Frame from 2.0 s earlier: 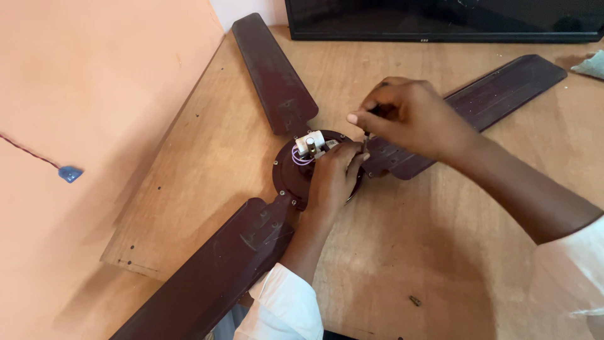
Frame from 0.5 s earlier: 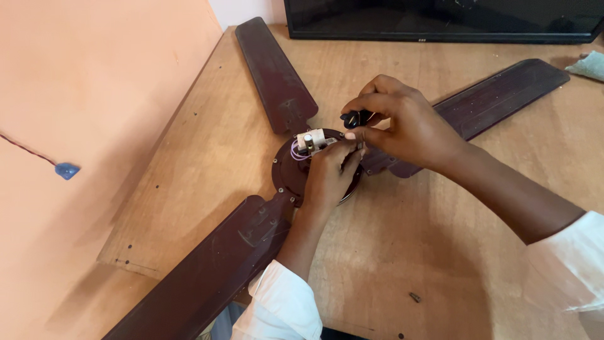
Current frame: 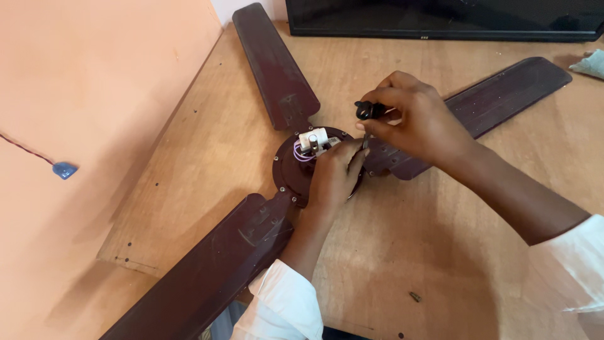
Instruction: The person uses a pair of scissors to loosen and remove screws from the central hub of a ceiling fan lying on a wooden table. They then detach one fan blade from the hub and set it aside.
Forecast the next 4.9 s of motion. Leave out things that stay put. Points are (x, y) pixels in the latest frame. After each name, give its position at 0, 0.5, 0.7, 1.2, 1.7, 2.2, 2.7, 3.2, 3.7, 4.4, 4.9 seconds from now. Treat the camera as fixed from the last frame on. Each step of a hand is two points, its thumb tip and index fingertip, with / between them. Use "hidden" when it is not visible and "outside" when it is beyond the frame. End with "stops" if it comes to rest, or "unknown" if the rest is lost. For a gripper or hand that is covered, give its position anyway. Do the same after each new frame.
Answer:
right hand: (364, 125)/(361, 103) (375, 130)/(361, 112) (377, 133)/(358, 119) (387, 134)/(365, 134) (368, 105)/(366, 101) (383, 110)/(379, 94) (384, 120)/(364, 120) (391, 131)/(362, 123) (380, 114)/(364, 109) (377, 117)/(355, 85) (355, 124)/(361, 101)

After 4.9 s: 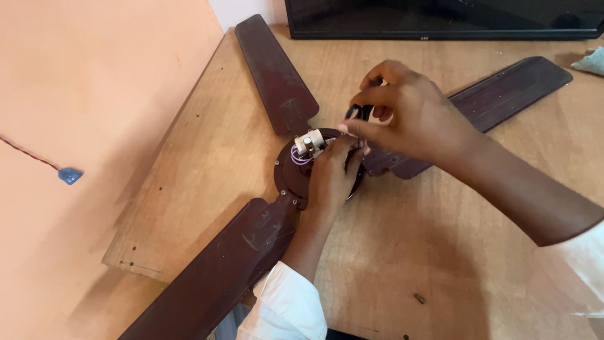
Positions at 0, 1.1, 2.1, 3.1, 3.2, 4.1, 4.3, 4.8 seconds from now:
black-handled scissors: (361, 117) (366, 117) (365, 117) (362, 113) (360, 113) (359, 115) (354, 114) (348, 110)
right hand: (352, 126)/(358, 102) (385, 102)/(360, 97) (385, 104)/(364, 87) (371, 94)/(357, 87) (369, 101)/(354, 87) (377, 105)/(356, 98) (357, 120)/(351, 98) (376, 112)/(374, 70)

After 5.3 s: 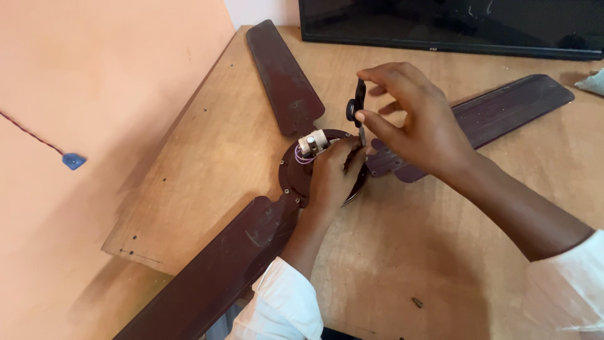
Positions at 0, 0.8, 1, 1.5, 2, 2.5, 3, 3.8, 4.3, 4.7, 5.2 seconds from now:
black-handled scissors: (358, 115) (366, 120) (366, 119) (365, 121) (369, 122) (367, 117) (370, 120) (373, 118) (369, 125) (371, 127) (374, 124)
left hand: (365, 149)/(363, 142) (371, 148)/(363, 143) (368, 147)/(365, 142) (367, 148)/(364, 141) (371, 150)/(366, 144) (372, 151)/(364, 147) (373, 151)/(364, 147) (372, 152)/(364, 146) (373, 154)/(364, 149) stops
right hand: (364, 118)/(361, 76) (361, 116)/(370, 99) (362, 111)/(365, 97) (363, 112)/(365, 99) (367, 112)/(369, 96) (361, 122)/(363, 103) (395, 102)/(368, 91) (388, 108)/(369, 85) (378, 111)/(373, 102) (361, 107)/(373, 99) (378, 94)/(374, 102)

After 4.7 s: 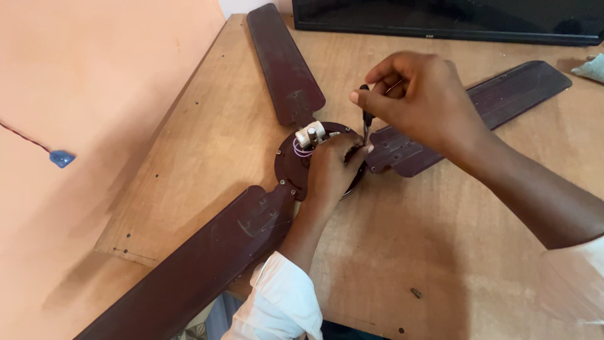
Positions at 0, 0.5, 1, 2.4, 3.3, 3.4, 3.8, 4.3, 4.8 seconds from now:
right hand: (357, 97)/(369, 88) (374, 83)/(370, 92) (370, 106)/(353, 112) (367, 90)/(362, 95) (374, 94)/(368, 91) (377, 92)/(366, 90) (378, 95)/(370, 92) (393, 110)/(364, 96) (355, 114)/(363, 97)

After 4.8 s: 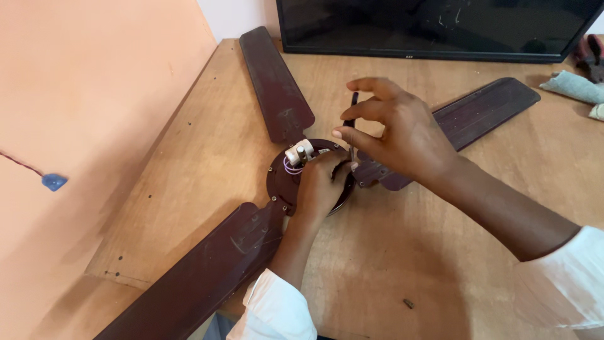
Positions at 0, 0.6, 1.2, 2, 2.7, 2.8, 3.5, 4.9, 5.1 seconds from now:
black-handled scissors: (351, 125) (356, 139) (337, 129) (351, 132) (363, 120) (360, 124) (374, 126) (366, 126) (363, 129)
right hand: (341, 132)/(349, 116) (372, 124)/(350, 121) (367, 151)/(370, 135) (360, 169)/(359, 156) (356, 143)/(361, 138) (357, 146)/(362, 142) (354, 147)/(359, 135) (355, 149)/(354, 129) (354, 151)/(351, 136)

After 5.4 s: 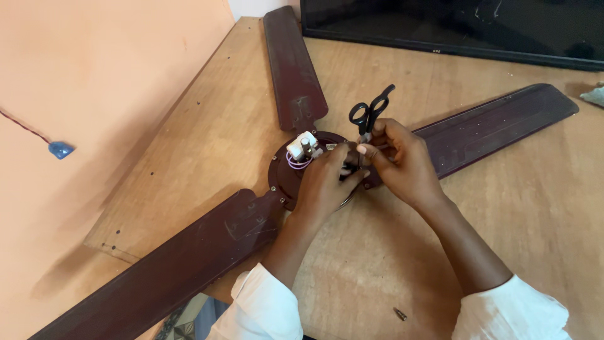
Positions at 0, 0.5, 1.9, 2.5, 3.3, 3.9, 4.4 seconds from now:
black-handled scissors: (366, 124) (368, 116) (392, 117) (352, 145) (358, 142) (394, 283) (470, 230)
left hand: (366, 171)/(355, 151) (354, 175)/(353, 142) (362, 162)/(357, 150) (356, 156)/(355, 153) (355, 152)/(352, 146) (351, 151)/(350, 136) (350, 149)/(346, 134)
right hand: (362, 145)/(367, 131) (364, 146)/(360, 128) (379, 137)/(370, 120) (365, 161)/(366, 152) (369, 163)/(370, 159) (407, 294)/(404, 279) (429, 239)/(425, 240)

